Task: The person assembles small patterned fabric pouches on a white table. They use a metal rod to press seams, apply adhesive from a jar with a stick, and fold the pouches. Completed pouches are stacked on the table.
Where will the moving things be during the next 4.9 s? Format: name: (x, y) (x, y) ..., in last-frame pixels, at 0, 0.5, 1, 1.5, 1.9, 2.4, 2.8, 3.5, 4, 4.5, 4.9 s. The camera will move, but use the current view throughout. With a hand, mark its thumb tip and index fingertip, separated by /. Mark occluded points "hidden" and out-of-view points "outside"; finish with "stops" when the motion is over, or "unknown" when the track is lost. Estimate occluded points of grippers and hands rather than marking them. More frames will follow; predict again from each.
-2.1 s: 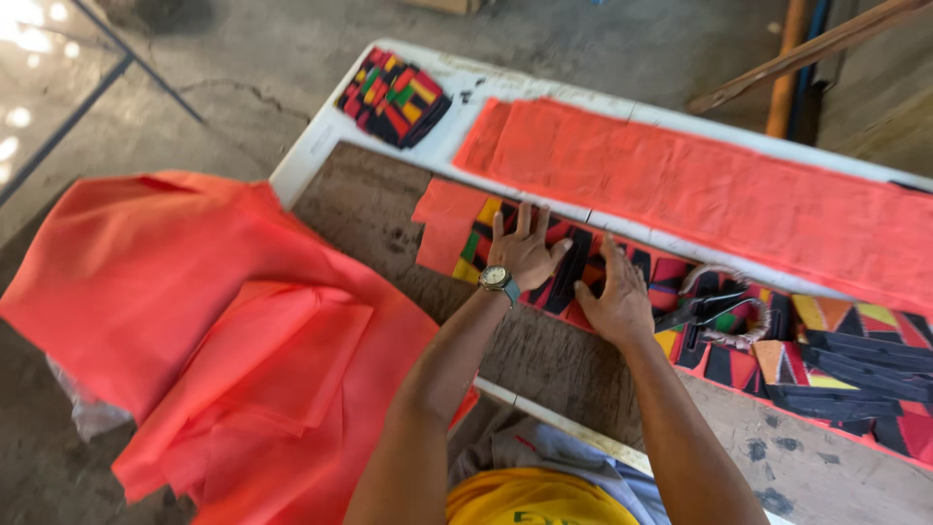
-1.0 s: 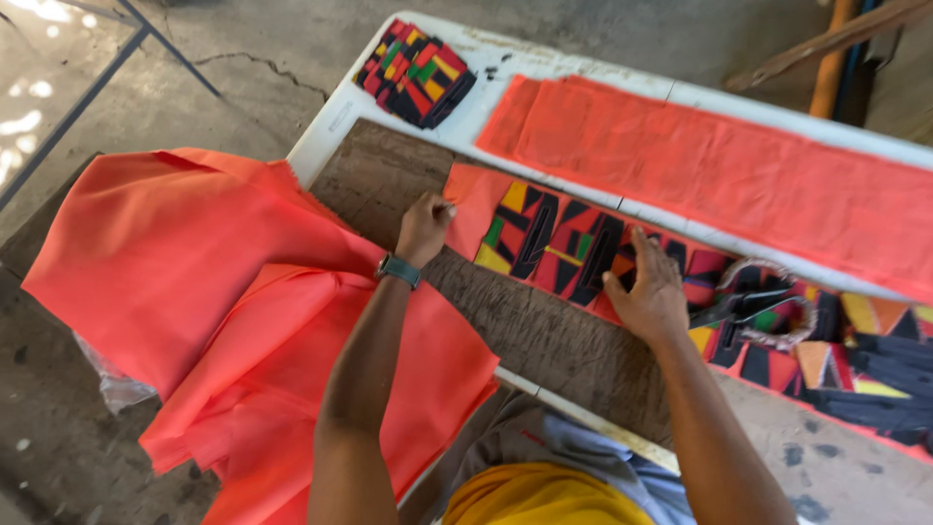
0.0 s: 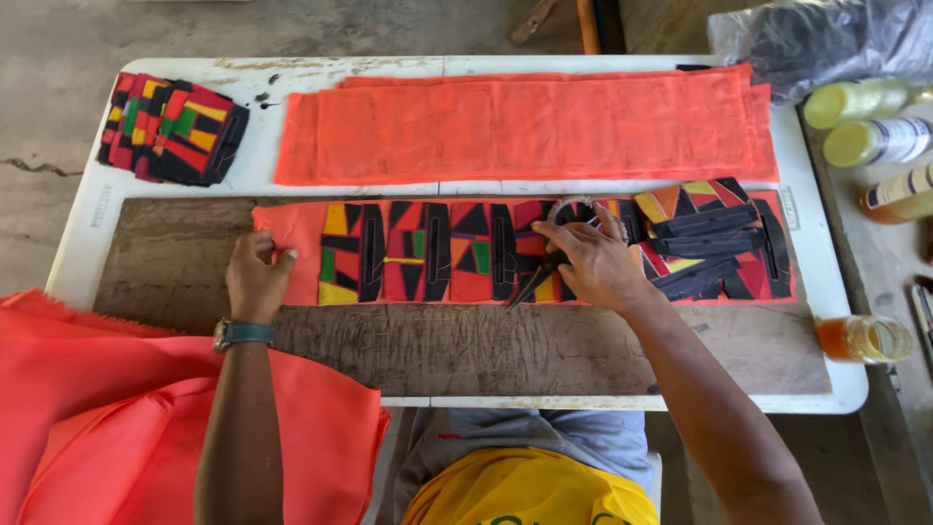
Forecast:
orange fabric strip with patterned pouch panels: (518, 251) (528, 243) (528, 243) (528, 243) (528, 243) (528, 243) (528, 243) (551, 256) (564, 257) (569, 257) (572, 253)
large scissors with wrapped handles: (557, 254) (557, 254) (553, 244) (523, 303) (523, 305) (472, 349) (464, 345) (472, 345) stops
stack of patterned pouch panels: (700, 238) (700, 238) (674, 236) (676, 242) (660, 235) (625, 341) (598, 360) (611, 359) stops
left hand: (287, 256)/(264, 238) (442, 292)/(425, 259) (514, 273)/(518, 249) (477, 326)/(492, 292) (485, 327)/(499, 301) (435, 358)/(453, 336) (435, 360)/(447, 333) (334, 218)/(306, 206) (295, 208)/(281, 206) (303, 202)/(292, 197) (281, 187)/(274, 181)
right hand: (565, 270)/(540, 227) (639, 255)/(669, 158) (688, 277)/(687, 174) (678, 302)/(658, 221) (655, 262)/(633, 221) (637, 402)/(613, 370) (560, 429)/(570, 351) (743, 219)/(771, 157) (758, 183)/(778, 137) (778, 184)/(798, 158) (824, 152)/(875, 91)

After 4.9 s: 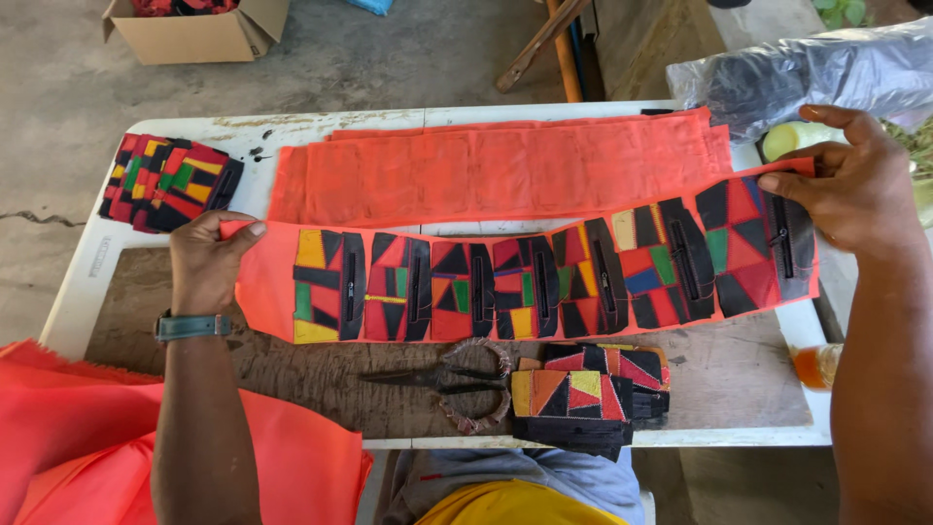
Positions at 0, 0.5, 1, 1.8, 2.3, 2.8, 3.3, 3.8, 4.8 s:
orange fabric strip with patterned pouch panels: (532, 283) (499, 150) (502, 177) (503, 177) (492, 164) (512, 170) (506, 170) (507, 169) (507, 159)
left hand: (260, 228)/(253, 222) (170, 101)/(151, 93) (278, 230)/(264, 208) (391, 236)/(371, 198) (381, 222)/(379, 185) (369, 203)/(388, 166) (320, 186)/(326, 170) (293, 208)/(279, 201) (257, 186)/(256, 175)
right hand: (769, 181)/(808, 124) (829, 72)/(878, 10) (724, 208)/(730, 173) (650, 197)/(682, 153) (671, 179)/(726, 143) (704, 160)/(748, 131) (695, 179)/(737, 155) (698, 173)/(746, 147) (603, 181)/(624, 139)

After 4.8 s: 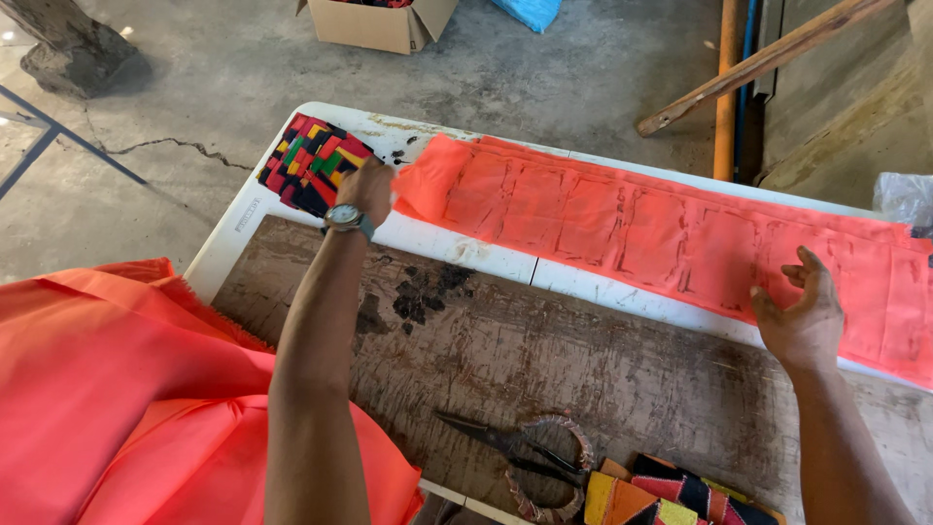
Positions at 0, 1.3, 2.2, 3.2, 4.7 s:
left hand: (385, 187)/(387, 175) (481, 154)/(458, 128) (527, 99)/(549, 111) (466, 160)/(448, 138) (523, 278)/(536, 211)
right hand: (756, 292)/(804, 254) (648, 246)/(684, 208) (647, 251)/(679, 213) (651, 252)/(684, 214) (650, 205)/(695, 155)

